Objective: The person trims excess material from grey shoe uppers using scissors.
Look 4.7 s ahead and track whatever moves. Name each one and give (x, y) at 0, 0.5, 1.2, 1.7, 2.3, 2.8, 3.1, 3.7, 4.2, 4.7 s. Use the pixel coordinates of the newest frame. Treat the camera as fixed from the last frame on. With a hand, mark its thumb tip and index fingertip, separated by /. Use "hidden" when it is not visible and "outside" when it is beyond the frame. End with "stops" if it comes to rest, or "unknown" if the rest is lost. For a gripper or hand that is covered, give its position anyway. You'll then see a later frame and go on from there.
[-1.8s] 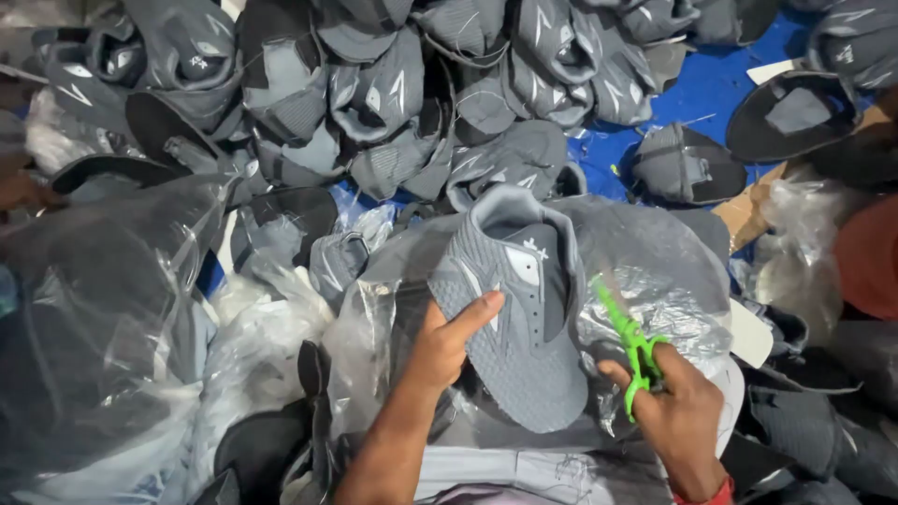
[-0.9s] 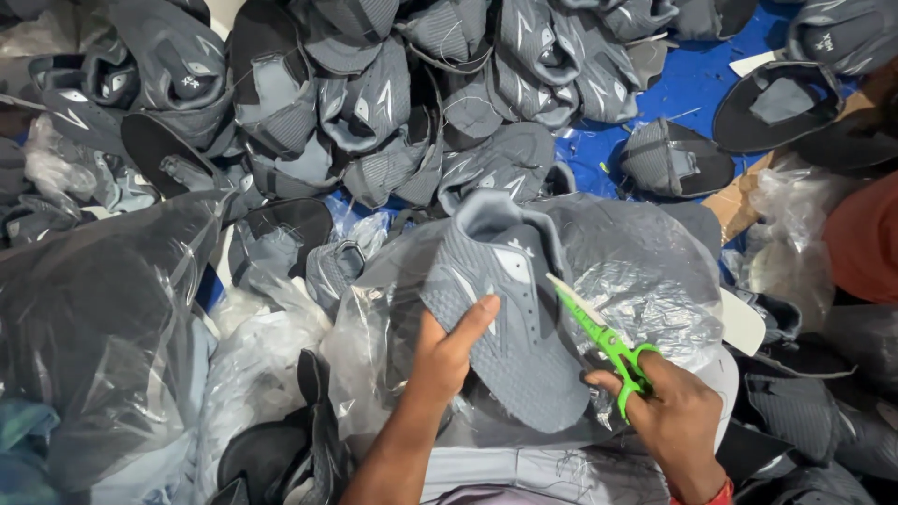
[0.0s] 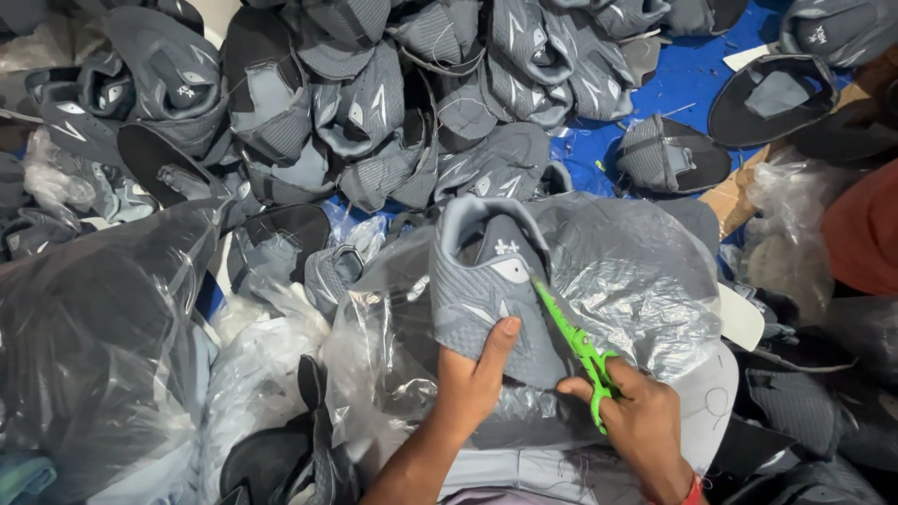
green-handled scissors: (581, 344) (582, 340) (736, 285) (703, 286) (664, 300) (616, 317) (574, 346) (580, 338) (580, 346) (568, 353)
grey shoe upper: (498, 290) (502, 296) (572, 351) (591, 262) (517, 263) (518, 281) (471, 258) (478, 257) (483, 262) (495, 280)
left hand: (511, 323)/(502, 289) (506, 326)/(503, 302) (477, 325)/(495, 316) (572, 382)/(549, 292) (492, 319)/(497, 300) (491, 331)/(484, 305) (470, 316)/(461, 294) (477, 317)/(474, 296) (474, 317)/(472, 297) (476, 321)/(467, 292)
right hand: (567, 384)/(605, 383) (561, 386)/(611, 377) (686, 353)/(656, 309) (657, 336)/(626, 309) (608, 332)/(629, 323) (575, 351)/(599, 348) (577, 391)/(612, 376) (582, 378)/(618, 374) (584, 384)/(617, 375) (570, 392)/(610, 380)

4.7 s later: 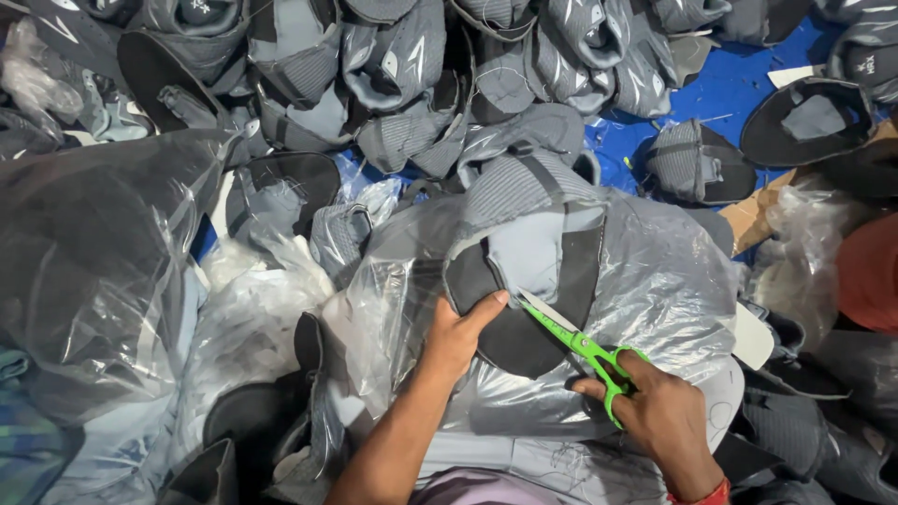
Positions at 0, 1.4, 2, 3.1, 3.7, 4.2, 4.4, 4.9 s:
green-handled scissors: (582, 345) (663, 344) (757, 300) (648, 314) (596, 335) (572, 355) (563, 334) (615, 296)
grey shoe upper: (526, 260) (608, 286) (582, 259) (484, 240) (490, 245) (504, 265) (505, 252) (503, 214)
left hand: (500, 298)/(493, 267) (562, 365)/(549, 300) (518, 324)/(505, 271) (447, 286)/(434, 250) (454, 288)/(445, 251) (488, 286)/(486, 273) (487, 288)/(511, 283) (472, 256)/(477, 240)
right hand: (579, 383)/(620, 378) (601, 356)/(617, 345) (656, 313)/(664, 303) (608, 346)/(615, 338) (563, 388)/(572, 377) (543, 386)/(556, 384) (540, 390)/(557, 391) (584, 353)/(584, 355)

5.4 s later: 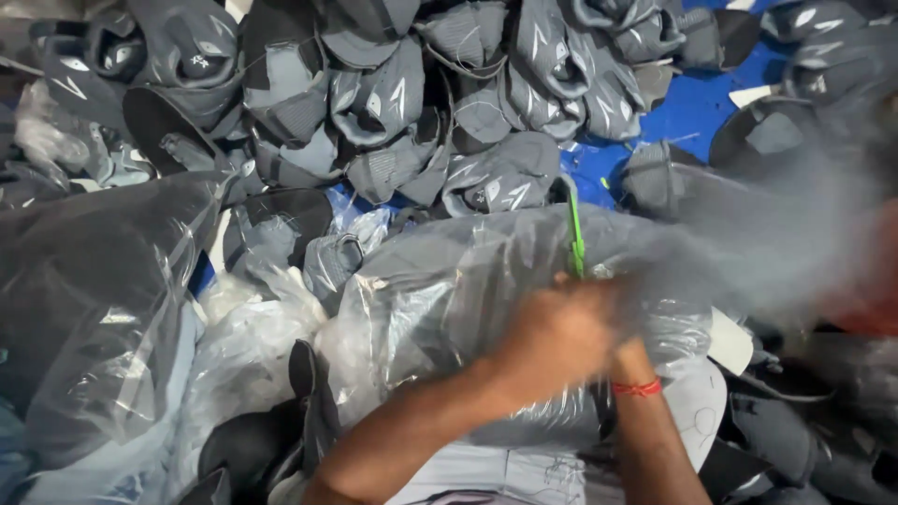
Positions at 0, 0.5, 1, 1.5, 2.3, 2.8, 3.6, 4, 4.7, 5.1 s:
green-handled scissors: (577, 245) (580, 201) (551, 210) (546, 257) (564, 229) (578, 208) (544, 227) (555, 216) (519, 241) (535, 252)
grey shoe upper: hidden hidden outside outside (546, 102) (491, 53) (445, 43) (469, 95) (510, 108) (514, 120)
grey shoe upper: hidden hidden hidden hidden outside (642, 83) stops
left hand: (613, 329)/(621, 313) (432, 109)/(412, 89) (451, 42)/(448, 1) outside (559, 255)/(589, 208) (425, 101)/(410, 84) (416, 97)/(416, 93) (430, 143)/(426, 128) (459, 164)/(462, 154) (461, 179)/(470, 162)
right hand: (582, 284)/(576, 304) (551, 227)/(550, 251) (526, 241)/(528, 260) (522, 279)/(531, 292) (530, 250)/(531, 271) (548, 234)/(543, 252) (586, 258)/(542, 290) (619, 232)/(535, 275) (592, 260)/(509, 308) (606, 273)/(522, 313)

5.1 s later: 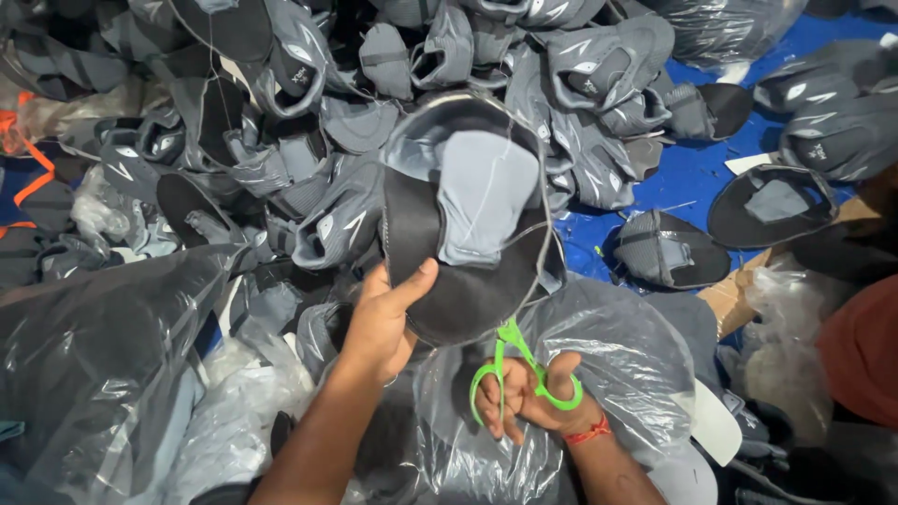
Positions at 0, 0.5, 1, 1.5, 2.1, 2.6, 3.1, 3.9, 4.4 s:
green-handled scissors: (508, 334) (507, 340) (630, 330) (548, 277) (605, 285) (553, 299) (557, 430) (561, 458) (559, 457)
grey shoe upper: (466, 217) (461, 232) (324, 203) (406, 212) (515, 316) (454, 336) (472, 344) (479, 348) (483, 357)
left hand: (427, 267)/(438, 248) (418, 278)/(427, 262) (326, 245)/(305, 210) (401, 260)/(393, 249) (425, 317)/(429, 296) (420, 380)/(425, 351) (448, 370)/(449, 353) (453, 374)/(451, 356) (454, 373)/(458, 347)
right hand: (578, 360)/(498, 396) (547, 337)/(505, 372) (551, 313)/(556, 308) (511, 326)/(518, 323) (561, 334)/(548, 305) (506, 366)/(532, 361) (552, 483)/(590, 480) outside/(599, 503) outside

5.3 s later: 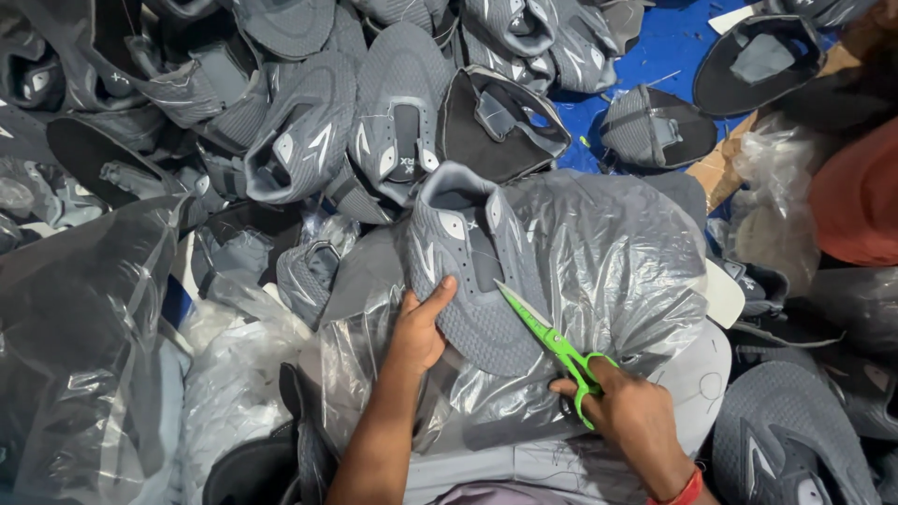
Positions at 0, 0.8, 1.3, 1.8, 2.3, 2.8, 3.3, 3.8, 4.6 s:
green-handled scissors: (557, 344) (539, 349) (535, 341) (533, 339) (527, 333) (573, 209) (586, 171) (583, 138) (632, 117)
grey shoe upper: (474, 267) (460, 258) (461, 257) (460, 255) (460, 254) (474, 258) (506, 260) (494, 243) (522, 154)
left hand: (449, 284)/(447, 261) (440, 274)/(446, 262) (445, 274)/(449, 261) (448, 275)/(453, 265) (462, 283)/(456, 265) (475, 303)/(468, 267) (483, 312)/(486, 284) (475, 307)/(474, 269) (545, 238)/(490, 162)
right hand: (561, 387)/(596, 382) (538, 400)/(576, 387) (529, 387)/(573, 379) (523, 384)/(567, 378) (519, 382)/(564, 379) (548, 259)/(562, 276) (552, 228)/(551, 213) (530, 216)/(515, 176) (562, 167)/(580, 159)

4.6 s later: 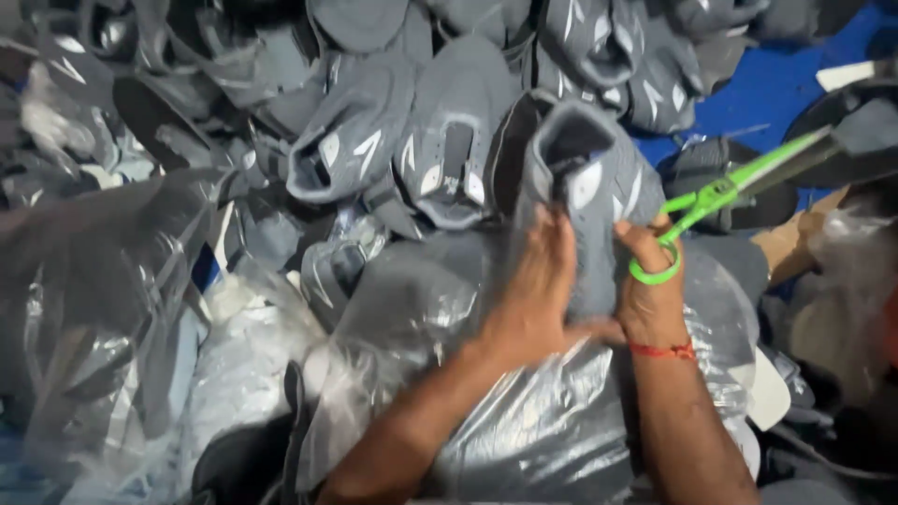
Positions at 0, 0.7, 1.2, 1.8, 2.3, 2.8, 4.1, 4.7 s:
green-handled scissors: (716, 195) (717, 205) (600, 236) (561, 230) (596, 211) (576, 220) (542, 241) (504, 340)
grey shoe upper: (586, 210) (586, 223) (497, 233) (446, 203) (500, 247) (493, 253) (466, 254) (475, 248)
left hand: (594, 305)/(553, 217) (563, 288)/(521, 218) (505, 249)/(466, 231) (466, 224)/(424, 218) (434, 222)/(457, 215) (434, 210)/(419, 191) (433, 274)/(425, 258) (445, 268)/(437, 265)
right hand: (625, 230)/(647, 225) (619, 241)/(635, 229) (547, 278)/(566, 267) (547, 277)/(594, 273) (528, 270)/(533, 251) (525, 272)/(537, 244) (536, 298)/(533, 305) (554, 357)/(532, 413)

